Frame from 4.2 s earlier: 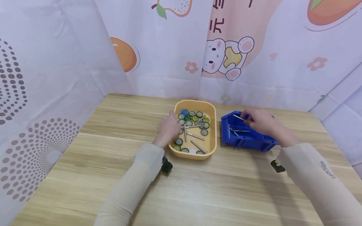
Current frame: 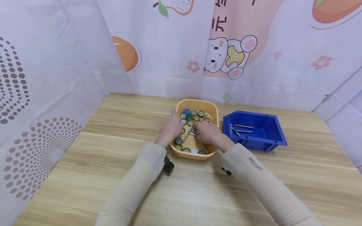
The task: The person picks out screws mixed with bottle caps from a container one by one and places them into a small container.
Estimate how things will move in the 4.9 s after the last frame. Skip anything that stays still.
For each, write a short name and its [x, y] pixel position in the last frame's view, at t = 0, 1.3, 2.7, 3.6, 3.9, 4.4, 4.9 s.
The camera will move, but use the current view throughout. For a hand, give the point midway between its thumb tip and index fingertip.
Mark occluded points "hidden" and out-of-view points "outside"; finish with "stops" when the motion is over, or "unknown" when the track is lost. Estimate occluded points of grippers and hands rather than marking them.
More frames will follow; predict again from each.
silver screw: [194, 131] [195, 127] [202, 119] [232, 111] [240, 117] [249, 121] [243, 132]
silver screw: [187, 134] [187, 129] [200, 133] stops
right hand: [197, 135] [198, 133] [206, 127] [236, 118] [246, 122] [255, 128] [251, 122]

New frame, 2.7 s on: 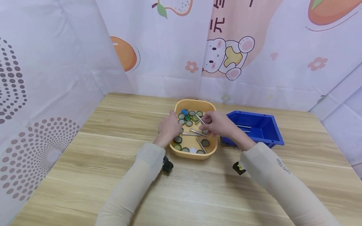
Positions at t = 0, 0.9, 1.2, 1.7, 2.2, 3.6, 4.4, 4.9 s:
silver screw: [200, 119] [230, 111] [238, 117] [247, 121] [241, 131] stops
right hand: [205, 127] [234, 118] [244, 122] [253, 128] [248, 122] [204, 125] [199, 133] [200, 133]

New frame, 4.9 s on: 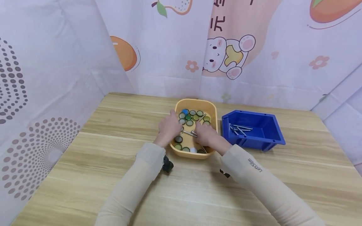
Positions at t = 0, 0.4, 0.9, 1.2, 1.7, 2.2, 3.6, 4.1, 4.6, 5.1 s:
silver screw: [195, 133] [196, 133] [195, 133] [193, 131] [192, 128] [194, 122] [236, 118] [237, 128] hidden hidden
right hand: [200, 133] [201, 139] [199, 138] [199, 135] [196, 132] [199, 127] [243, 122] [246, 128] [240, 125] [223, 115]

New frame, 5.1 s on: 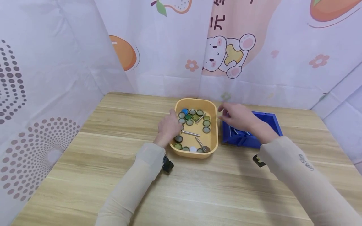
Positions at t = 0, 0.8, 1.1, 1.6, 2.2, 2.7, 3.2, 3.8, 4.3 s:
silver screw: [201, 119] hidden hidden [195, 123] [194, 134] [193, 135] [193, 133] [191, 127] [199, 116]
right hand: [223, 115] [199, 128] [196, 131] [195, 135] [201, 138] [200, 138] [200, 137] [197, 132] [204, 122]

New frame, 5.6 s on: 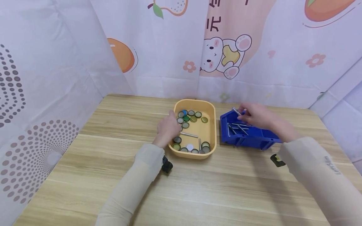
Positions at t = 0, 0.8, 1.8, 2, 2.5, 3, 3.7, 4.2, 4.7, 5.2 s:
silver screw: [238, 112] [243, 129] hidden hidden hidden hidden hidden hidden hidden hidden
long silver screw: [189, 135] [189, 135] [189, 135] [189, 135] [189, 135] [187, 134] [186, 141] [186, 141] [189, 142] [190, 138]
right hand: [243, 117] [255, 126] [219, 119] [207, 125] [193, 139] [190, 144] [191, 145] [191, 146] [193, 145] [195, 144]

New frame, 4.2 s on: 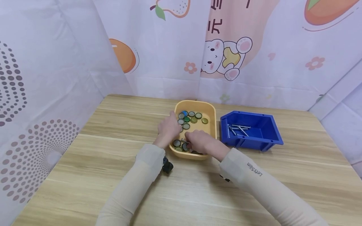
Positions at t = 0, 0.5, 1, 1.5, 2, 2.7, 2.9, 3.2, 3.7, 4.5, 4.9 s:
long silver screw: [186, 141] [189, 142] [190, 139] [193, 133] [196, 123] [222, 112] [225, 109] [239, 108] [255, 119] [246, 131] hidden
right hand: [192, 146] [194, 145] [196, 145] [198, 137] [202, 129] [226, 117] [231, 115] [243, 113] [262, 125] [250, 121] [232, 122]

